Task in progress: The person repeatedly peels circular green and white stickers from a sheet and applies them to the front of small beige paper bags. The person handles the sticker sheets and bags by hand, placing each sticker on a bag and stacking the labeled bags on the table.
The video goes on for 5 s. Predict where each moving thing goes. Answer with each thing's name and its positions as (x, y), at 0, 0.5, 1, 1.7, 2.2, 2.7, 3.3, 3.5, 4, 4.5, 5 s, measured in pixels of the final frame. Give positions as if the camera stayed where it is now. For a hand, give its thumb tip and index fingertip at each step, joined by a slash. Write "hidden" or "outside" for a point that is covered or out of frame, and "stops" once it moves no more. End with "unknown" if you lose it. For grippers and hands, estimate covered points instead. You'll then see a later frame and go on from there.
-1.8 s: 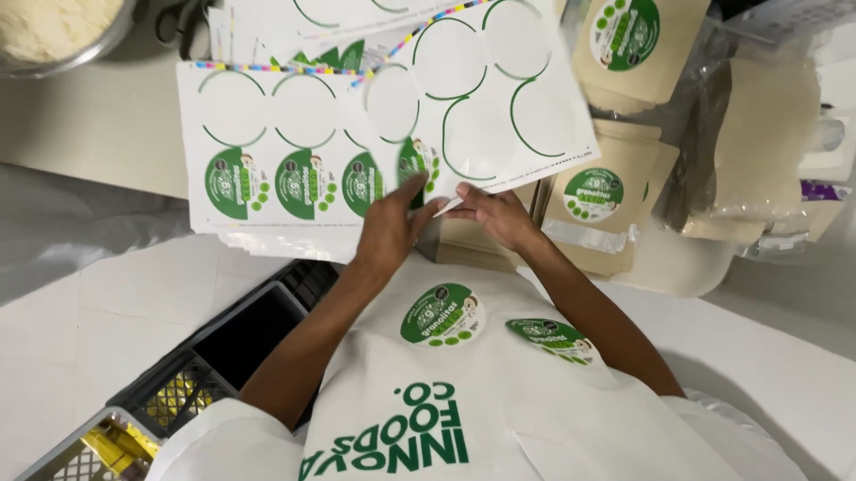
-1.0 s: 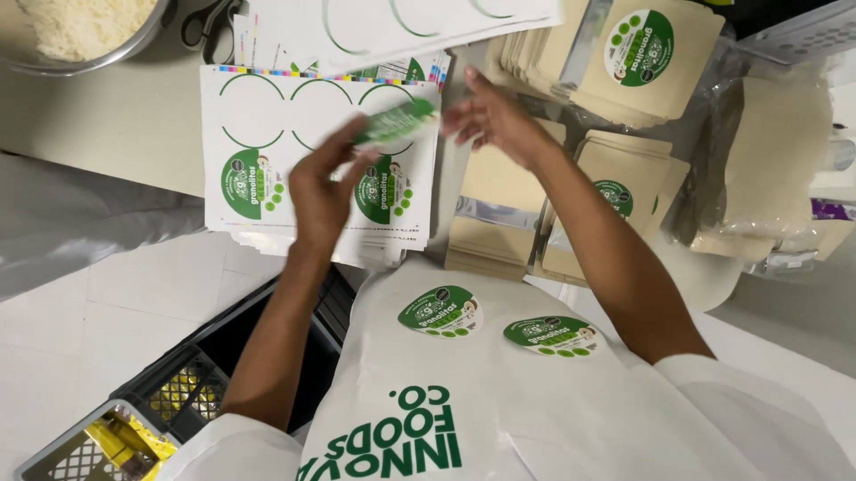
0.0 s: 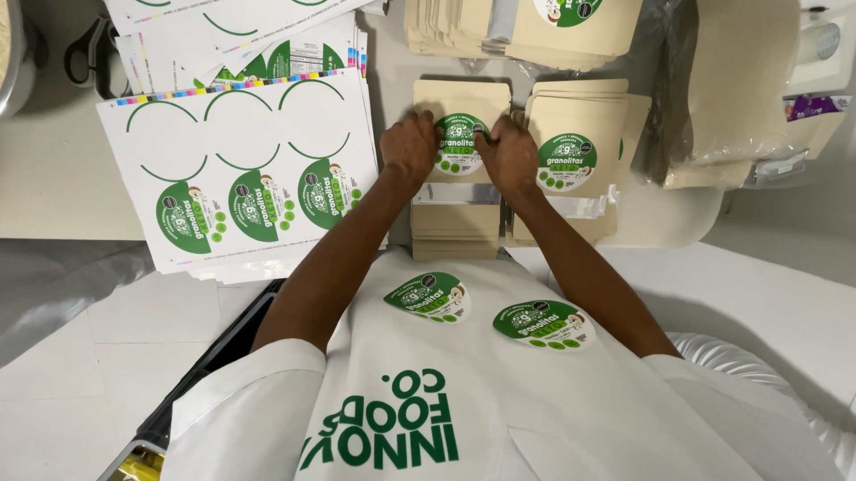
round green and white sticker: (459, 144) (459, 145) (555, 144) (563, 125) stops
round green and white sticker: (428, 297) (428, 297) (497, 220) (457, 153) (457, 153) (569, 129) (593, 145) stops
round green and white sticker: (542, 325) (542, 325) (542, 325) (542, 325) (542, 325) (542, 325) (535, 240) (471, 193) (462, 142) (454, 143) (464, 148)
beige paper bag: (460, 142) (461, 150) (552, 136) (542, 134) stops
beige paper bag: hidden hidden (472, 131) (472, 131) (472, 131) (576, 131) (597, 145) stops
left hand: (436, 135)/(426, 132) (430, 103)/(427, 88) (523, 101)/(508, 81) (442, 132)/(432, 137) (432, 115)/(431, 87) (525, 239)/(517, 241) (514, 219)/(522, 207) (481, 165)/(483, 147) (450, 132)/(434, 134) (427, 117)/(419, 69) (430, 110)/(419, 99)
right hand: (480, 137)/(492, 140) (437, 216)/(432, 227) (533, 200)/(530, 200) (485, 137)/(487, 141) (443, 202)/(435, 172) (597, 170)/(607, 164) (555, 149)/(541, 164) (496, 173)/(494, 176) (487, 140)/(489, 146) (466, 142)/(470, 112) (503, 152)/(517, 164)

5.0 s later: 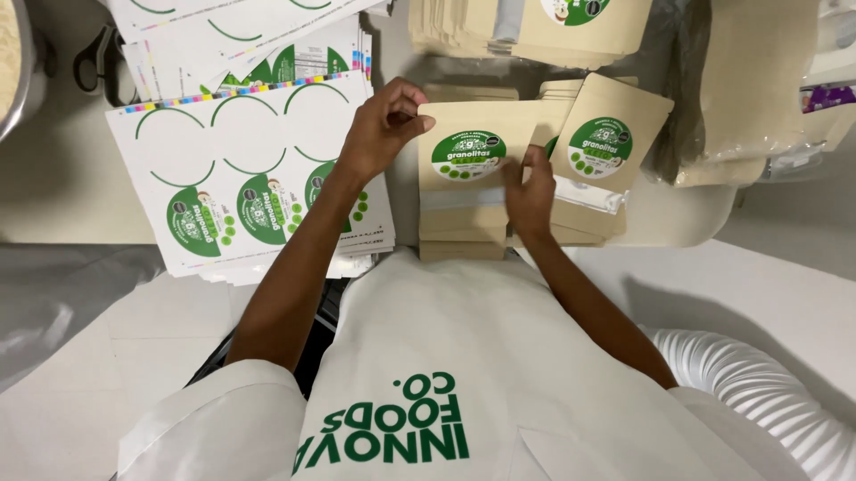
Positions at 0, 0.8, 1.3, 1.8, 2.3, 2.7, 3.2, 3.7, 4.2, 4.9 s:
white sticker sheet: (247, 174) (288, 184) (267, 197) (264, 206) (259, 204) (362, 173) (365, 190) (400, 141) (380, 115) (332, 55)
round green and white sticker: (468, 155) (581, 162) stops
round green and white sticker: (334, 196) (334, 196) (334, 214) (340, 212) (346, 192) (425, 169) (531, 319) stops
round green and white sticker: (269, 207) (269, 207) (269, 207) (269, 207) (269, 207) (269, 207) (386, 207) (307, 209) (430, 288) (430, 288)
round green and white sticker: (201, 220) (201, 220) (201, 220) (201, 220) (201, 220) (201, 220) (201, 220) (201, 220) (379, 174) (230, 143)
beige paper bag: (471, 160) (586, 164) stops
left hand: (434, 120)/(423, 110) (404, 240)/(400, 225) (356, 233)/(354, 222) (344, 238)/(348, 228) (314, 214)/(321, 209) (392, 245)/(396, 244) (401, 234)/(400, 221) (282, 259)/(292, 280) (386, 214)/(385, 194) (172, 183)/(186, 171)
right hand: (508, 159)/(522, 170) (397, 219)/(389, 213) (364, 233)/(353, 223) (357, 236)/(347, 230) (370, 219)/(376, 220) (459, 174)/(459, 179) (418, 221)/(414, 203) (481, 177)/(475, 152) (415, 193)/(409, 161) (371, 96)/(379, 67)

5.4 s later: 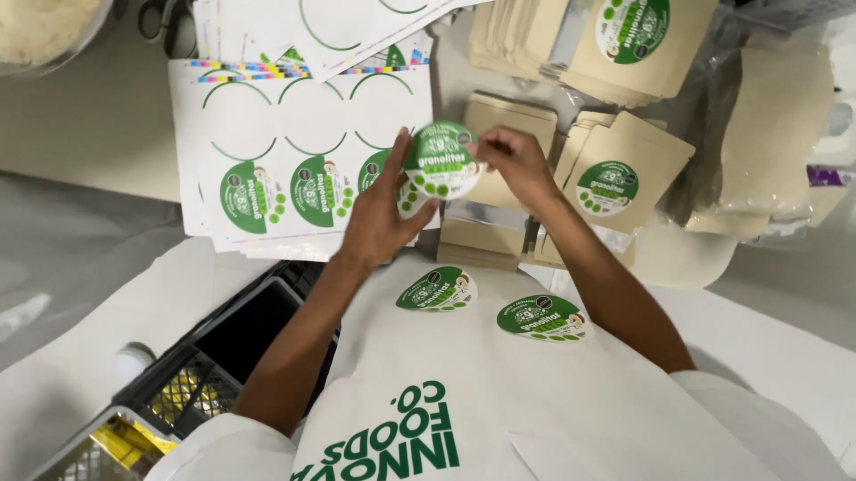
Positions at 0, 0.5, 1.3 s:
round green and white sticker: (444, 160) (504, 174) (501, 167)
left hand: (435, 202)/(402, 131) (487, 165)/(474, 171) (467, 134)/(484, 98)
right hand: (471, 148)/(474, 148) (534, 174)/(535, 178) (484, 226)/(481, 192)

